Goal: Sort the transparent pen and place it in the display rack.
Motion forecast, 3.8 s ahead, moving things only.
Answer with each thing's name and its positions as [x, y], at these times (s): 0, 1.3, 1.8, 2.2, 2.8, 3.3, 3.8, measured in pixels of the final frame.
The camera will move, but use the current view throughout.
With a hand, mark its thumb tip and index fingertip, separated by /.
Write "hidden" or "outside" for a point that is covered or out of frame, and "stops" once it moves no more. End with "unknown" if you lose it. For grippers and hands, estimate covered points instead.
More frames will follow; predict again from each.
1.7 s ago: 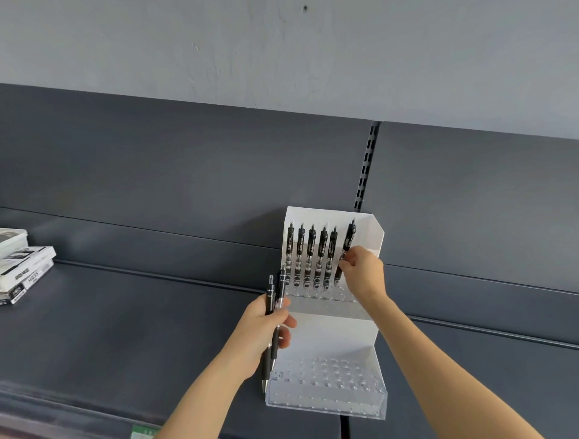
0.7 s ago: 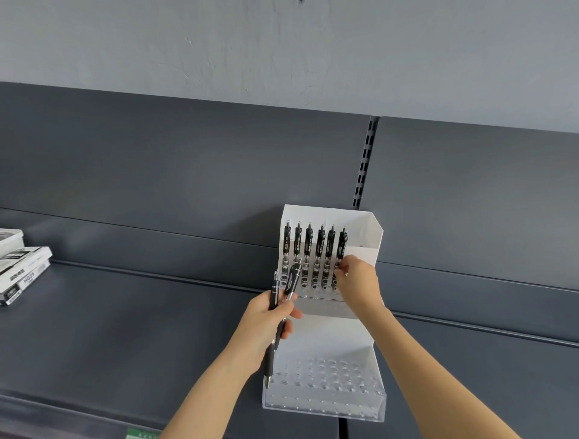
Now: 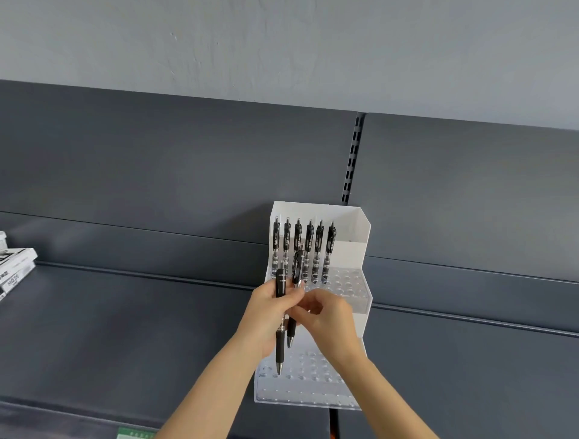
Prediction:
black retractable pen: [295, 299] [337, 252] stops
black retractable pen: [280, 319] [264, 312] [269, 309] [277, 308] [302, 301] [369, 236] [350, 252]
left hand: [305, 285]/[306, 286] [269, 290]/[285, 286] [274, 298]/[281, 288] [281, 296]/[286, 286] [302, 315]/[308, 311] [275, 305]/[284, 294] [280, 297]/[284, 294]
right hand: [287, 304]/[292, 307] [339, 263]/[337, 261] [342, 265]/[344, 278] [336, 268]/[331, 272] [300, 292]/[308, 308] [368, 240]/[364, 247] [352, 254]/[353, 262]

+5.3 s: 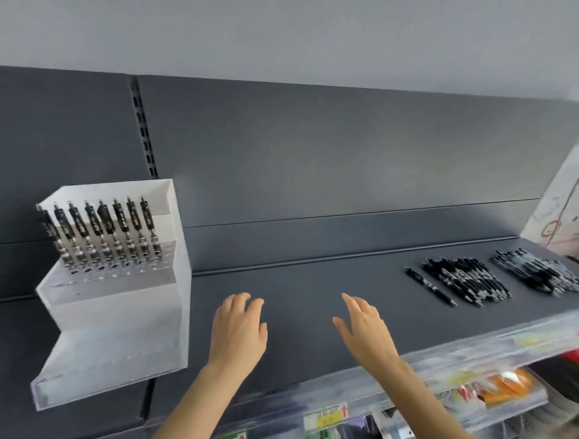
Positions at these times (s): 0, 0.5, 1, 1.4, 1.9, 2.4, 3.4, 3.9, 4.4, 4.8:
black retractable pen: hidden hidden hidden hidden hidden [499, 268] [388, 285] [262, 306] [195, 251] [170, 200]
black retractable pen: hidden hidden hidden hidden hidden [492, 266] [381, 296] [250, 324] [135, 279] [100, 267]
black retractable pen: hidden hidden hidden hidden hidden [447, 274] [360, 306] [236, 334] [121, 295] [86, 280]
black retractable pen: [431, 287] [431, 287] [431, 287] [437, 289] [446, 284] [442, 284] [357, 324] [228, 356] [112, 316] [75, 301]
left hand: [260, 343]/[257, 318] [389, 310]/[382, 293] [435, 285]/[419, 290] [452, 272]/[428, 273] [446, 280]/[448, 275] [448, 278]/[448, 274] [371, 307]/[371, 300] [250, 335]/[257, 328] [138, 296]/[139, 292] [105, 283]/[102, 283]
right hand: [334, 310]/[344, 284] [457, 315]/[459, 298] [507, 291]/[508, 288] [491, 271]/[494, 278] [477, 276]/[497, 273] [479, 268]/[501, 268] [372, 301]/[377, 301] [255, 325]/[245, 326] [186, 249]/[206, 252] [167, 200]/[164, 205]

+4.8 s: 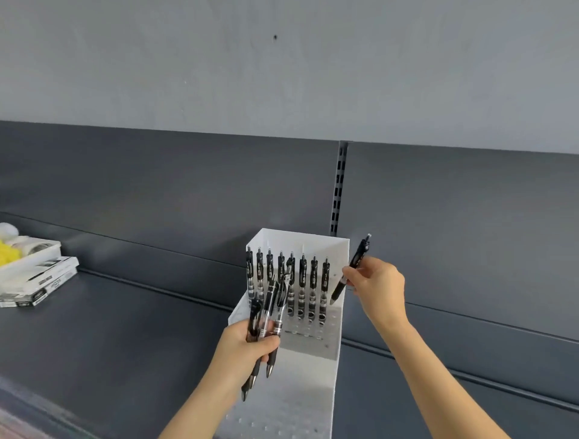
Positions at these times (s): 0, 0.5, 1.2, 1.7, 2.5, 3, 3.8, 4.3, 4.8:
black retractable pen: [351, 269] [333, 284] [331, 292] [309, 288] stops
black retractable pen: [279, 324] [250, 325] [241, 324] [232, 319] [250, 284] stops
black retractable pen: [263, 330] [237, 328] [229, 326] [217, 325] [196, 324] [199, 318] [243, 293] [256, 282] [258, 283]
black retractable pen: [251, 348] [222, 341] [213, 340] [202, 337] [179, 340] [181, 336] [187, 331] [191, 327] [200, 327]
left hand: [276, 339]/[276, 340] [247, 336]/[246, 337] [239, 337]/[237, 337] [231, 340]/[231, 328] [197, 330]/[205, 320] [204, 325]/[207, 319] [207, 311]/[216, 314] [197, 318]/[202, 316] [205, 320]/[210, 312]
right hand: [346, 266]/[343, 271] [340, 282]/[346, 294] [341, 310]/[341, 322] [224, 311]/[226, 325] [250, 283]/[253, 292] [244, 287]/[251, 286] [243, 279]/[242, 286] [256, 273]/[264, 279] [254, 287]/[260, 290]

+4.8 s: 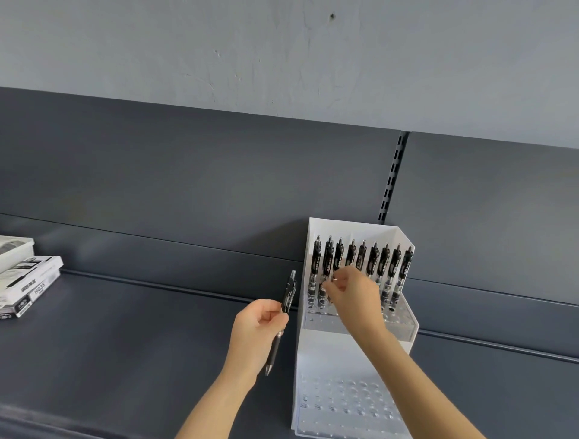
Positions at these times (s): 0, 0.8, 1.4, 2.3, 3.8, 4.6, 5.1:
black retractable pen: [280, 323] [352, 256] [336, 274] stops
left hand: [283, 315]/[287, 306] [309, 304]/[315, 289] [307, 309]/[313, 296] [305, 321]/[306, 307] outside outside outside
right hand: [327, 277]/[329, 280] [355, 243]/[353, 252] [337, 274]/[342, 282] [393, 368]/[384, 342] outside outside outside

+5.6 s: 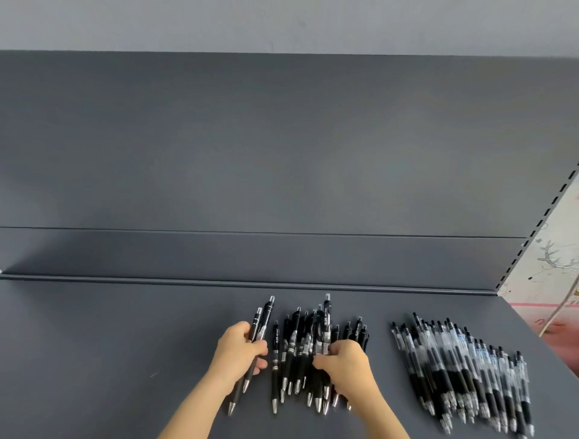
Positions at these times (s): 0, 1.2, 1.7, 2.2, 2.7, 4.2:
black retractable pen: [327, 348] outside outside outside outside outside
black retractable pen: [318, 360] outside outside outside outside outside
black retractable pen: [259, 344] outside outside outside outside outside
black retractable pen: [245, 361] outside outside outside outside outside
left hand: [262, 345]/[260, 343] outside outside outside outside outside
right hand: [318, 362]/[337, 357] outside outside outside outside outside

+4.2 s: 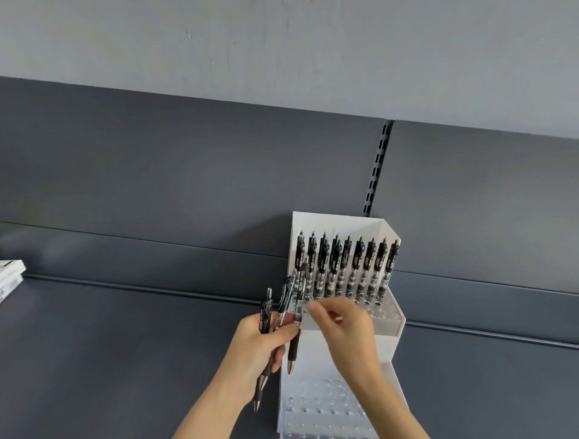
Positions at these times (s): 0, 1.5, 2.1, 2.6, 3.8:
black retractable pen: [298, 320] [344, 272] stops
black retractable pen: [279, 324] [289, 333] [316, 332] [368, 283] [358, 275]
black retractable pen: [263, 349] [272, 355] [294, 357] [283, 345] [295, 333]
left hand: [295, 327]/[295, 331] [292, 325]/[301, 322] [320, 324]/[328, 325] [310, 301]/[311, 315] [304, 318]/[318, 310]
right hand: [305, 301]/[302, 307] [342, 278]/[343, 286] [314, 302]/[322, 325] [368, 272]/[368, 288] [359, 280]/[361, 290]

